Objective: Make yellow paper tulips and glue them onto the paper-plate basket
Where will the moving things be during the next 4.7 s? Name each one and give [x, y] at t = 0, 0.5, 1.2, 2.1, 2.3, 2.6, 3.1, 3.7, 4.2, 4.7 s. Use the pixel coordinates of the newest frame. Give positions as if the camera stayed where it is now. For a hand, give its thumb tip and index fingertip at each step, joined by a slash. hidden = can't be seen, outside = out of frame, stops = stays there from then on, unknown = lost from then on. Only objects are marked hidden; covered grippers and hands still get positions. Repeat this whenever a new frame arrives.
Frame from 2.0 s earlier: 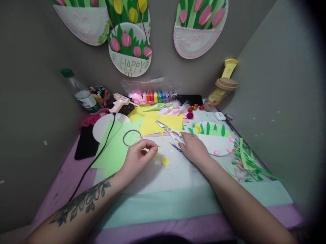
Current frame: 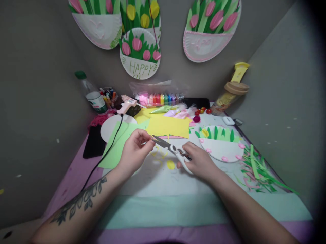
white-handled scissors: [173, 149] [173, 148] [174, 148] [179, 134] stops
small yellow paper petal: [153, 139] [154, 139] [153, 140] [170, 151] [171, 154] [170, 154] [168, 154] [170, 155] [168, 151] [170, 154]
left hand: [156, 140]/[149, 139] [156, 141]/[149, 140] [155, 141]/[149, 141] [168, 153]/[165, 148] [170, 157]/[169, 155] [167, 157]/[167, 160] [168, 156]/[168, 159] [168, 158]/[169, 160] [168, 153]/[166, 156] [175, 160]/[171, 164]
right hand: [177, 160]/[183, 157] [177, 159]/[183, 156] [179, 156]/[185, 156] [175, 153]/[174, 151] [175, 153]/[176, 156] [176, 152]/[174, 155] [172, 156]/[169, 158] [173, 157]/[169, 158] [186, 142]/[185, 137] [180, 153]/[181, 156]

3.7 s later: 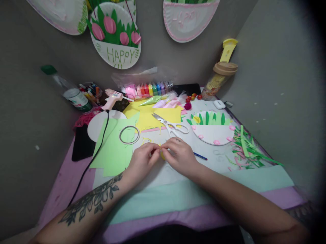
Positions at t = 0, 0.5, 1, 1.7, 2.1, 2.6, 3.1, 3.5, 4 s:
left hand: [159, 150]/[161, 152] [158, 146]/[157, 148] [165, 151]/[162, 156] [160, 151]/[161, 154] [159, 156]/[163, 157] [161, 158]/[165, 159] [162, 160]/[165, 159] [162, 164]/[166, 160] [162, 166]/[165, 161]
right hand: [164, 149]/[160, 150] [177, 131]/[175, 127] [170, 144]/[171, 146] [166, 146]/[168, 147] [170, 151]/[170, 154] stops

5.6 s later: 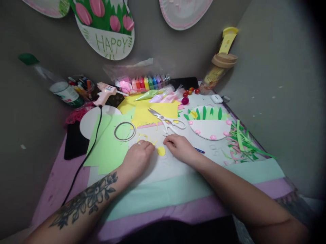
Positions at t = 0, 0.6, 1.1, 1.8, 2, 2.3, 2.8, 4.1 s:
yellow paper tulip: [161, 150] [161, 150] [161, 150] [159, 144] [160, 144] [160, 143] [161, 141] [159, 143]
left hand: [151, 153]/[154, 152] [158, 153]/[158, 149] [156, 149]/[158, 148] [154, 141]/[147, 140] [154, 141]/[148, 140] [154, 141]/[149, 140] [154, 139]/[153, 139] [157, 145]/[156, 149]
right hand: [168, 143]/[164, 146] [169, 146]/[164, 148] [166, 146]/[164, 149] [162, 144]/[161, 147] [163, 143]/[161, 145] [164, 143]/[161, 145] [164, 142]/[166, 145] [160, 145]/[163, 147]

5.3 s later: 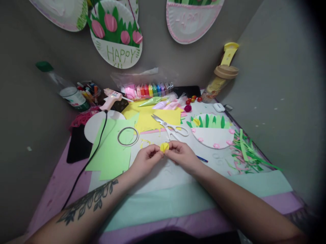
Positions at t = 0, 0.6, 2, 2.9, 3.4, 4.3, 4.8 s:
yellow paper tulip: [165, 147] [166, 148] [163, 150] [162, 150] [161, 153] [163, 147] [161, 154]
right hand: [163, 152]/[167, 153] [164, 154]/[166, 153] [169, 145]/[170, 146] [165, 152]/[167, 154] [164, 156]/[166, 157] [168, 148]/[169, 151] [167, 155]/[167, 158]

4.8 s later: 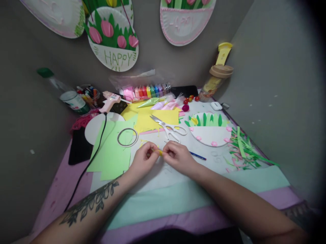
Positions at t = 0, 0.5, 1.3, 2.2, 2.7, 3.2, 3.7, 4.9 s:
pink hot glue gun: [112, 100] [112, 100] [112, 100] [112, 100] [112, 100] [112, 100] [112, 100] [98, 94]
yellow paper tulip: [160, 153] [160, 150] [160, 147] [159, 149] [159, 148] [159, 150] [159, 150] [162, 146]
left hand: [158, 152]/[158, 152] [154, 153]/[157, 142] [159, 151]/[157, 155] [159, 150]/[158, 154] [159, 150]/[157, 154] [157, 152]/[155, 158] [157, 153]/[156, 158] [102, 104]/[97, 102]
right hand: [165, 154]/[166, 157] [165, 150]/[166, 152] [163, 148]/[165, 150] [163, 151]/[166, 153] [163, 150]/[165, 152] [163, 150]/[164, 150] [162, 150]/[165, 151] [166, 142]/[168, 146]

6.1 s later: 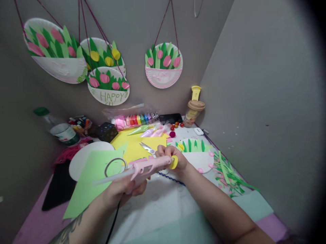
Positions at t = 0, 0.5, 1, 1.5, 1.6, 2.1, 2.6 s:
yellow paper tulip: [174, 162] [175, 162] [174, 162] [176, 159] [177, 159] [179, 157] [182, 148]
left hand: [135, 181]/[152, 179] [135, 181]/[149, 183] [135, 179]/[154, 174] [135, 179]/[151, 182] [135, 180]/[152, 181] [137, 181]/[151, 185] [131, 174]/[139, 164]
right hand: [167, 162]/[170, 162] [168, 162]/[169, 162] [170, 162]/[170, 162] [170, 160]/[172, 160] [170, 160]/[173, 159] [172, 153]/[174, 157] [179, 148]/[178, 149]

